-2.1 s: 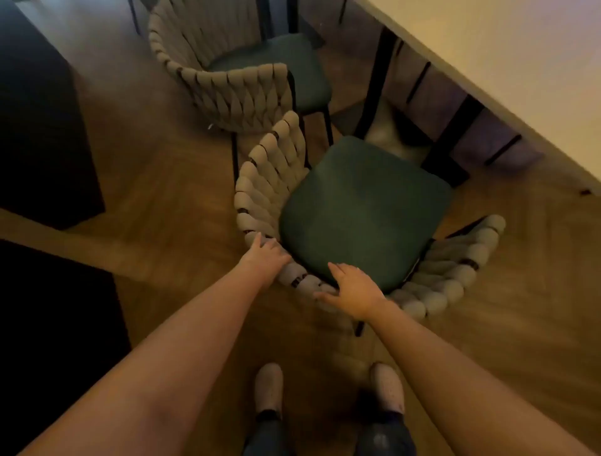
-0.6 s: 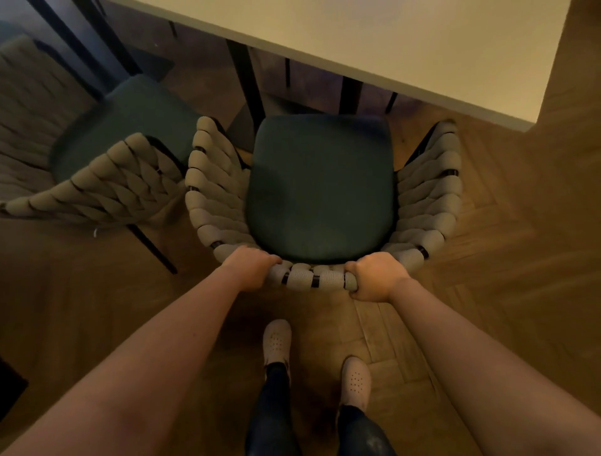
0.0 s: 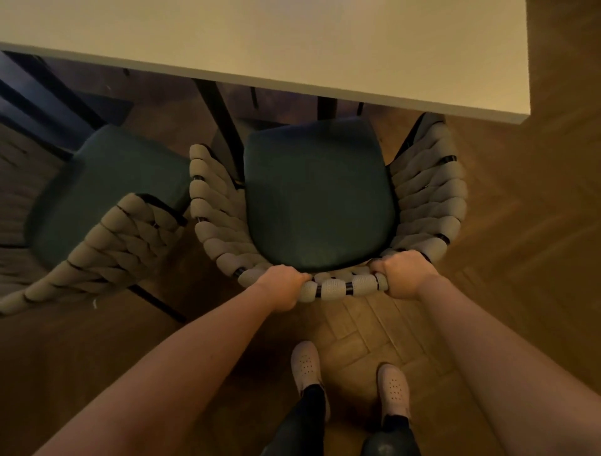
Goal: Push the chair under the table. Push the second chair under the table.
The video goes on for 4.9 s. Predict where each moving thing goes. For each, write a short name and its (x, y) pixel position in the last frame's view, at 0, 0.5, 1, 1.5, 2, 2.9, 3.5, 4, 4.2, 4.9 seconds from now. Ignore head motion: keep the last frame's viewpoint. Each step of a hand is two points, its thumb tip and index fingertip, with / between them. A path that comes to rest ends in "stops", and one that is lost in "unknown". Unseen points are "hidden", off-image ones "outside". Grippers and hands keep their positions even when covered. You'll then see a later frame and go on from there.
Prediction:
woven chair with green seat: (321, 202) (318, 191) (309, 170) (307, 168) (307, 167) (299, 163) stops
woven chair with green seat: (94, 207) (94, 207) (94, 207) (94, 207) (94, 207) (94, 207) (94, 207) (88, 213) (89, 210) (101, 189)
left hand: (298, 295)/(313, 275) (286, 274)/(302, 258) (252, 236)/(272, 224) (241, 222)/(265, 210) (240, 222)/(264, 210) (183, 245)/(196, 207) outside/(3, 268) outside outside outside
right hand: (378, 280)/(370, 273) (367, 274)/(360, 267) (329, 245)/(329, 241) (316, 235)/(315, 233) (315, 236)/(316, 234) (233, 248)/(239, 209) (22, 306)/(18, 261) outside outside (11, 275)/(10, 269)

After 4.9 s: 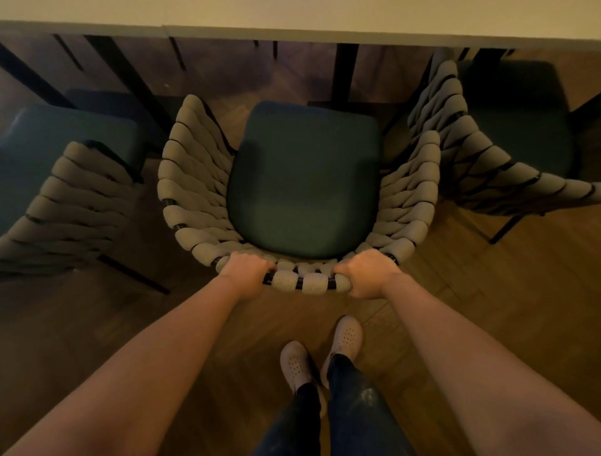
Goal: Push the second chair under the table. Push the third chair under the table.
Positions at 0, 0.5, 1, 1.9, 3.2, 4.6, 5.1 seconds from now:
woven chair with green seat: (303, 188) (303, 181) (303, 181) (309, 170) (316, 167) (316, 138) (317, 137)
left hand: (265, 277)/(278, 264) (273, 266)/(283, 253) (226, 235)/(192, 213) (229, 208)/(196, 219) (266, 231)/(286, 209) (265, 186)/(268, 171) (243, 206)/(246, 166)
right hand: (344, 286)/(337, 281) (336, 278)/(340, 266) (370, 247)/(411, 238) (385, 212)/(402, 214) (345, 241)/(347, 232) (334, 191)/(340, 185) (275, 198)/(274, 160)

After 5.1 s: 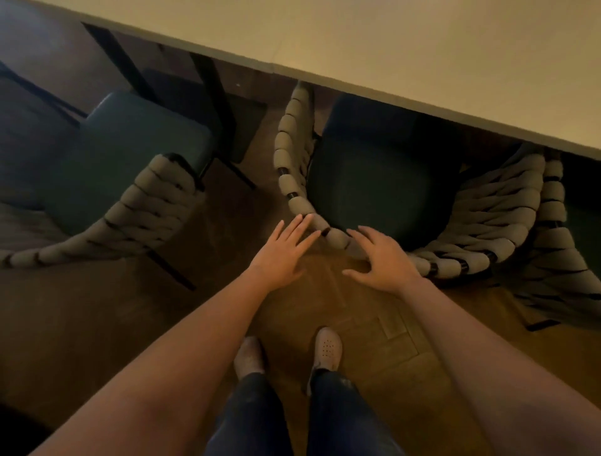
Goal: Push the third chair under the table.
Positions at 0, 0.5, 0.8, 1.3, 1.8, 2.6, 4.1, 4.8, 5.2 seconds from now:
woven chair with green seat: (113, 169) (113, 169) (113, 169) (127, 177) (133, 180) (155, 170) (209, 126) (205, 126) (198, 124)
left hand: (305, 266)/(319, 227) (111, 300)/(105, 252) outside outside outside outside/(12, 216) (86, 155)/(107, 153) (86, 156)/(108, 155) (77, 157)/(100, 135)
right hand: (342, 269)/(347, 228) (150, 280)/(149, 234) (39, 290)/(38, 244) outside/(22, 237) outside/(0, 240) (54, 244)/(70, 225) (159, 183)/(161, 171) (152, 185)/(159, 172) (103, 176)/(123, 148)

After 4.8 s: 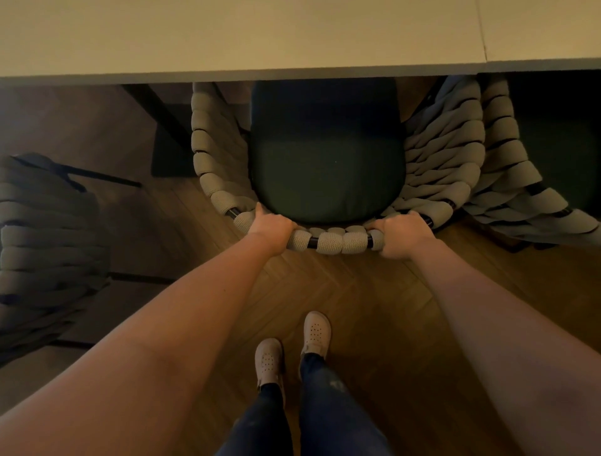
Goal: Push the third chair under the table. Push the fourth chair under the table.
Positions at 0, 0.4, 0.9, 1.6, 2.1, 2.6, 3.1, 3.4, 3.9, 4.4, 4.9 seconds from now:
woven chair with green seat: (327, 153) (325, 155) (297, 162) stops
woven chair with olive-grey seat: (42, 254) (42, 254) (42, 254) (42, 254) (21, 255) (35, 259) (82, 245) (105, 228) (112, 217) (102, 220) (114, 218)
left hand: (285, 241)/(298, 229) (278, 245)/(291, 210) (119, 323)/(102, 277) outside outside outside outside outside outside outside outside
right hand: (375, 247)/(365, 229) (331, 258)/(332, 217) (164, 308)/(149, 261) outside outside outside (7, 404)/(15, 384) (21, 375)/(29, 363) (34, 353)/(40, 332) (30, 332)/(61, 311) (51, 332)/(93, 330)

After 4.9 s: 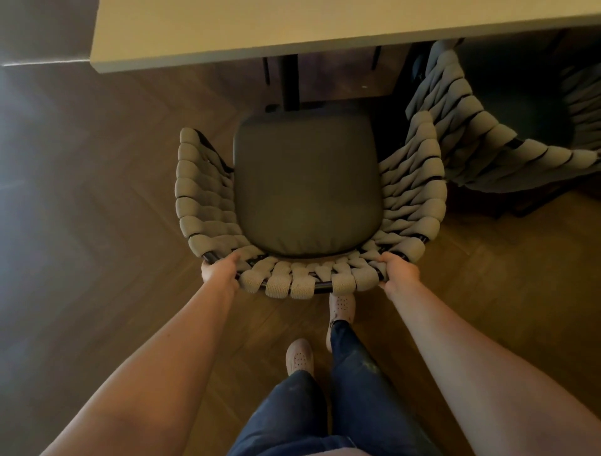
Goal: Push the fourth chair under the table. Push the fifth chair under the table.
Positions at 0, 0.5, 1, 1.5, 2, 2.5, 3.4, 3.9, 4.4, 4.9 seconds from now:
woven chair with olive-grey seat: (309, 188) (319, 178) (324, 156) (318, 136) (318, 134) (320, 136) (320, 136) hidden hidden hidden
left hand: (238, 254)/(218, 258) (271, 257)/(259, 258) (279, 216)/(262, 219) (261, 168)/(241, 175) (259, 161)/(241, 172) (269, 182)/(243, 172) (55, 159)/(48, 146) (14, 56)/(11, 50) outside outside
right hand: (376, 258)/(390, 261) (410, 228)/(427, 229) (412, 191)/(424, 196) (385, 172)/(393, 180) (384, 164)/(396, 176) (287, 212)/(297, 214) (83, 140)/(87, 115) (42, 50)/(53, 32) outside outside

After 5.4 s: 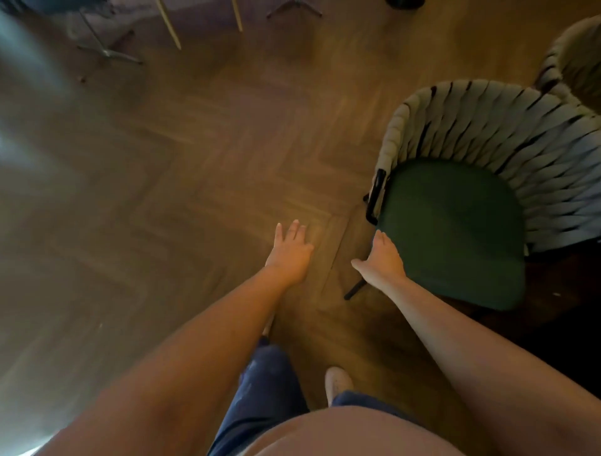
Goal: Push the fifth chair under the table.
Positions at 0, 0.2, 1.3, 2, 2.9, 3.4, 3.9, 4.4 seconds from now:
woven chair with green seat: (460, 216) (460, 216) (448, 207) (472, 228) (488, 257) (493, 254) (491, 251) (501, 260)
left hand: (295, 258)/(309, 241) (293, 208)/(305, 196) (405, 101)/(422, 112) (421, 135)/(426, 148) (432, 160)/(445, 178) (494, 134)/(494, 151) (499, 135)/(495, 141) (520, 142)/(515, 147)
right hand: (352, 258)/(380, 228) (348, 213)/(381, 196) (384, 138)/(403, 140) (407, 182)/(415, 181) (425, 239)/(438, 245) (440, 153)/(452, 166) (443, 156)/(448, 164) (457, 156)/(465, 166)

